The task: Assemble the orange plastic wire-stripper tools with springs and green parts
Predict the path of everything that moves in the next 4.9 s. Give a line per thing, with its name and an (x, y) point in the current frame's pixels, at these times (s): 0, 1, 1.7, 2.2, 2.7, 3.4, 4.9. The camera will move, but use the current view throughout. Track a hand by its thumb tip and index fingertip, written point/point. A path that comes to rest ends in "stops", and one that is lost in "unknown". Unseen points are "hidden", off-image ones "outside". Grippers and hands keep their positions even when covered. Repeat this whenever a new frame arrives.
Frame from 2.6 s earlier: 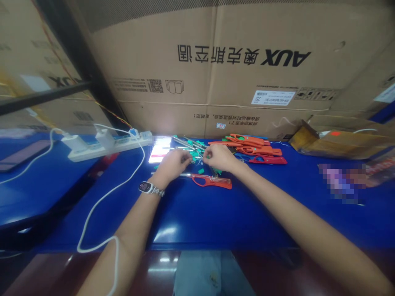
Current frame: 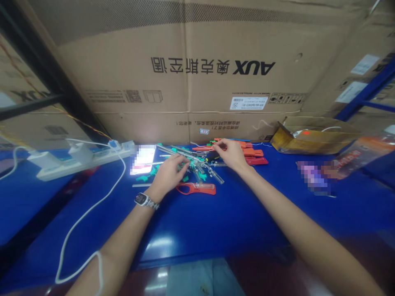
left hand: (187, 164)/(189, 165) (167, 164)/(168, 166) (193, 176)/(195, 175) (193, 172)/(196, 167) (195, 172)/(200, 170) (192, 171)/(194, 172) (176, 146)/(179, 145)
right hand: (214, 146)/(214, 149) (207, 156)/(207, 158) (214, 171)/(214, 171) (216, 170)/(216, 169) (210, 166)/(211, 168) (208, 165)/(206, 165) (190, 190)/(192, 184)

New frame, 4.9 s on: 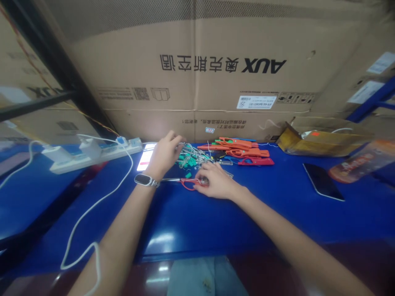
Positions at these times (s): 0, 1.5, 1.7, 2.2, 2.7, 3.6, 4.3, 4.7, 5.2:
orange plastic tool shell: (196, 184) (203, 180) stops
clear cartridge with thin wire and metal tip: hidden (192, 150) (194, 147) (188, 138) (189, 139) (192, 144) (187, 147) (190, 149) (189, 139)
silver metal tube: hidden hidden hidden hidden hidden hidden hidden (191, 159) (197, 148)
left hand: (182, 144)/(185, 142) (187, 147)/(191, 145) (188, 145)/(193, 141) (177, 138)/(180, 135) (178, 139)/(181, 136) (179, 144)/(181, 145) (176, 143)/(182, 148) (187, 145)/(190, 154) (179, 140)/(184, 141)
right hand: (195, 187)/(197, 182) (200, 160)/(203, 156) (194, 157)/(195, 148) (193, 148)/(192, 142) (192, 153)/(191, 151) (206, 146)/(204, 147) (199, 160)/(197, 165) (195, 160)/(189, 160) (213, 145)/(207, 141)

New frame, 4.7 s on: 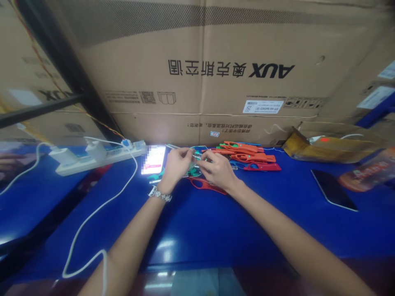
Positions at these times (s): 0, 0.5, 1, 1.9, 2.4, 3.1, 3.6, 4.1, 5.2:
clear cartridge with thin wire and metal tip: (195, 153) (195, 143) (208, 152) (198, 152) (197, 149) (207, 162) (209, 166) (210, 170) (213, 177)
silver metal tube: (175, 178) (175, 178) (175, 178) hidden hidden hidden (183, 182) hidden hidden
silver metal tube: (196, 164) (202, 152) hidden hidden hidden hidden hidden hidden hidden
left hand: (193, 149)/(195, 158) (185, 144)/(189, 144) (194, 143)/(197, 144) (184, 163)/(186, 168) (188, 163)/(189, 169) (200, 153)/(202, 156) (205, 154)/(209, 158) (203, 154)/(202, 164) (205, 168)/(200, 176)
right hand: (200, 164)/(194, 165) (219, 150)/(213, 145) (215, 181)/(214, 179) (204, 142)/(206, 148) (205, 148)/(206, 151) (197, 183)/(196, 169) (204, 172)/(206, 168) (210, 175)/(211, 174) (210, 184)/(211, 186)

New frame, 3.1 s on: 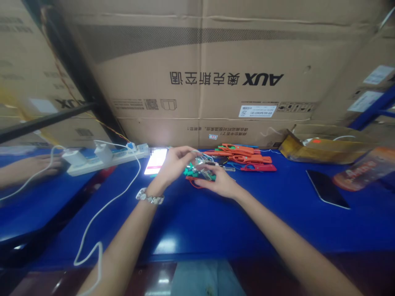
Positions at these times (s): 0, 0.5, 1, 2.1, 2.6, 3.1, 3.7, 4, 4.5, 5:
clear cartridge with thin wire and metal tip: (205, 162) (206, 166) (207, 170) (210, 176) (207, 182) stops
left hand: (197, 154)/(200, 156) (202, 154)/(206, 158) (201, 155)/(201, 164) (203, 168)/(198, 175) (197, 167)/(195, 172) (202, 187)/(205, 185) (200, 186)/(203, 185) (202, 187)/(202, 185) (203, 189)/(201, 188) (205, 184)/(202, 186)
right hand: (196, 181)/(195, 169) (202, 172)/(204, 168) (208, 175)/(208, 173) (208, 183)/(209, 185) (207, 185)/(205, 187) (206, 186)/(204, 186) (207, 187)/(208, 188) (205, 185)/(206, 186) (208, 186)/(207, 183) (209, 185)/(210, 187)

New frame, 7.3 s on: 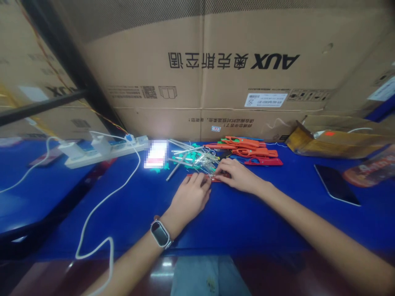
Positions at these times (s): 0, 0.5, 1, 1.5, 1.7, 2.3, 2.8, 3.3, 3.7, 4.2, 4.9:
orange plastic tool shell: (212, 179) (212, 178) (212, 178) (212, 179) (212, 179) (202, 179) (203, 179) stops
silver metal tube: hidden hidden (171, 172) (168, 174) (169, 174) (166, 175) (163, 175) (177, 174) (185, 167) hidden hidden
left hand: (209, 189)/(211, 180) (207, 187)/(209, 181) (207, 188)/(210, 181) (206, 188)/(205, 185) (203, 186)/(205, 183) (183, 172)/(188, 174) (183, 174)/(190, 176) (182, 174)/(190, 172) (185, 169)/(193, 167) (194, 158)/(198, 164) (180, 163)/(181, 165)
right hand: (215, 177)/(215, 176) (216, 175)/(216, 176) (218, 179)/(211, 176) (213, 191)/(210, 174) (215, 189)/(209, 175) (216, 189)/(209, 175) (217, 186)/(209, 175) (218, 184)/(210, 176) (213, 181)/(209, 178) (213, 181)/(212, 180) (214, 178)/(214, 177)

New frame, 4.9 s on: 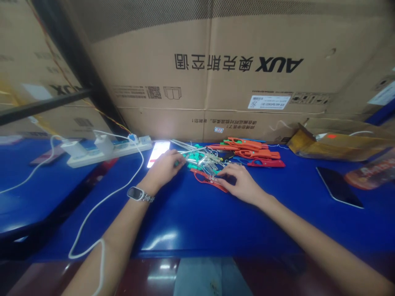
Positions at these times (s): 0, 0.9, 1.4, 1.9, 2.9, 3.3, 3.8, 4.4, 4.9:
small green plastic trigger: hidden (191, 163) (193, 162) (200, 161) (200, 174) (203, 174) (202, 176) stops
left hand: (184, 163)/(184, 165) (192, 165)/(189, 168) (191, 162)/(191, 163) (203, 164)/(204, 159) (203, 171)/(199, 170) (203, 177)/(205, 176) (200, 178)/(204, 177) (201, 177)/(203, 179) (199, 179)/(201, 180)
right hand: (217, 179)/(217, 178) (200, 160)/(202, 163) (201, 164)/(196, 155) (200, 166)/(197, 168) (206, 179)/(208, 182) (205, 179)/(206, 182) (213, 183)/(212, 178) (212, 185)/(210, 180) (212, 184)/(209, 180)

